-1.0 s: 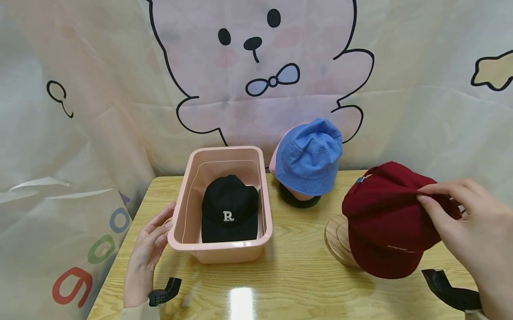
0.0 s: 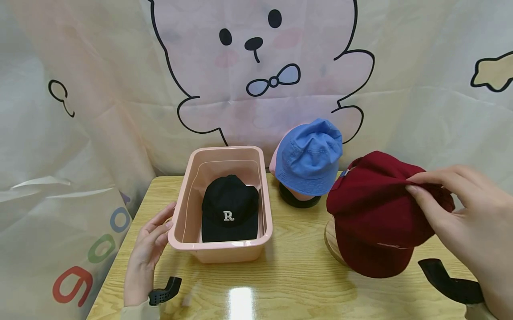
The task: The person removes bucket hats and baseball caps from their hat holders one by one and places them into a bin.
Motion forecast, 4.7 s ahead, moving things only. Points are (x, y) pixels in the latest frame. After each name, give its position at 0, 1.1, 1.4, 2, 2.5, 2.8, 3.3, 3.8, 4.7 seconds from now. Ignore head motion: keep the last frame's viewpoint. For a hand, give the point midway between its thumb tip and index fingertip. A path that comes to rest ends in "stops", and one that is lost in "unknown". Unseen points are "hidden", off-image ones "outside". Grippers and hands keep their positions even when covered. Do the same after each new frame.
dark red baseball cap: (380, 212) (346, 202) (333, 196) (316, 190) (302, 185) (293, 180) (276, 176) (254, 173) (229, 179)
right hand: (417, 185) (376, 168) (361, 163) (339, 153) (323, 137) (309, 130) (291, 121) (264, 112) (233, 126)

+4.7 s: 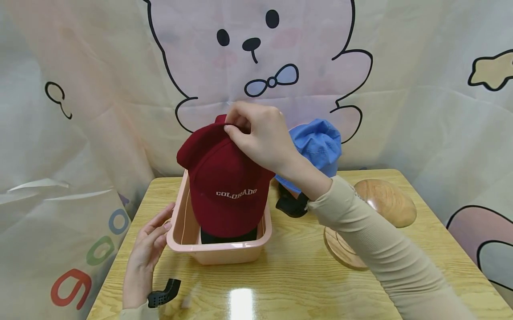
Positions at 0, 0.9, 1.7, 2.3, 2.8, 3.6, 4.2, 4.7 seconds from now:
dark red baseball cap: (228, 180) (224, 196) (224, 203) stops
right hand: (231, 126) (223, 152) (227, 165) (219, 167) (216, 169) (224, 175) (225, 177) (227, 183)

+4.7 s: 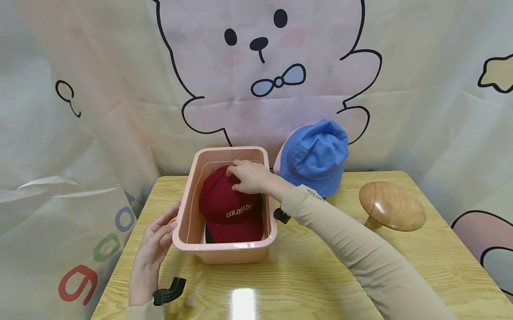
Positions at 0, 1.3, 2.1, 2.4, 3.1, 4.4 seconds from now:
right hand: (233, 183) (246, 175) (261, 166) (266, 161) (292, 146) (325, 142)

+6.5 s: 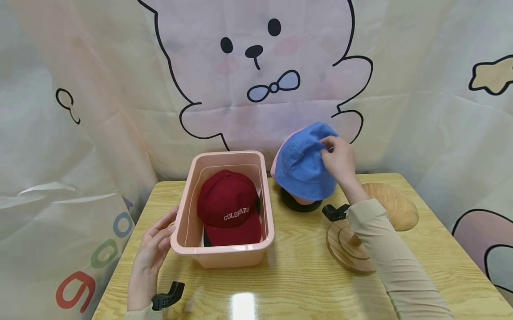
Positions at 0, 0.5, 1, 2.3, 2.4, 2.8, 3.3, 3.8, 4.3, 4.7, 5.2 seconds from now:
blue bucket hat: (305, 162) (304, 159) (308, 157) (303, 153) (302, 152) (297, 153) (284, 157) (271, 168) (254, 174) (238, 177) (224, 184)
right hand: (327, 145) (334, 139) (340, 133) (340, 124) (339, 124) (331, 122) (314, 124) (292, 131) (270, 135) (253, 136) (234, 145)

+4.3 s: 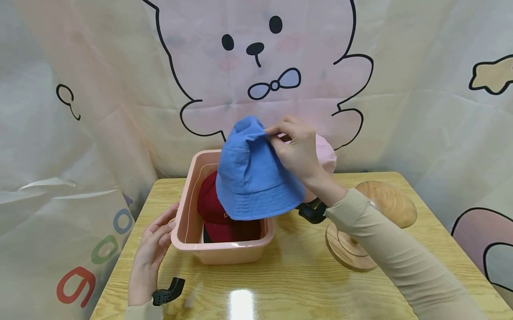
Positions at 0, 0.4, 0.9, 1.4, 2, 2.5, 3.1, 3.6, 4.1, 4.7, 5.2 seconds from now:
blue bucket hat: (256, 172) (240, 174) (226, 181) (226, 183) (223, 194) (228, 200) (230, 203) stops
right hand: (271, 132) (254, 134) (235, 142) (234, 148) (227, 159) (234, 172) (238, 183) (242, 189) (238, 187) (240, 196) (241, 201)

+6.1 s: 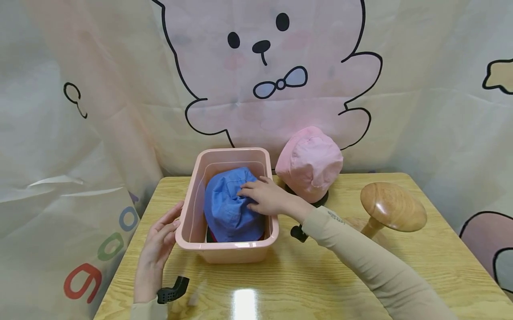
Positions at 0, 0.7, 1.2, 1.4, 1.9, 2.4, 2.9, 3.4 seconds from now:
right hand: (245, 202) (252, 198) (261, 193) (265, 189) (280, 175) (295, 167) (308, 160) (315, 157)

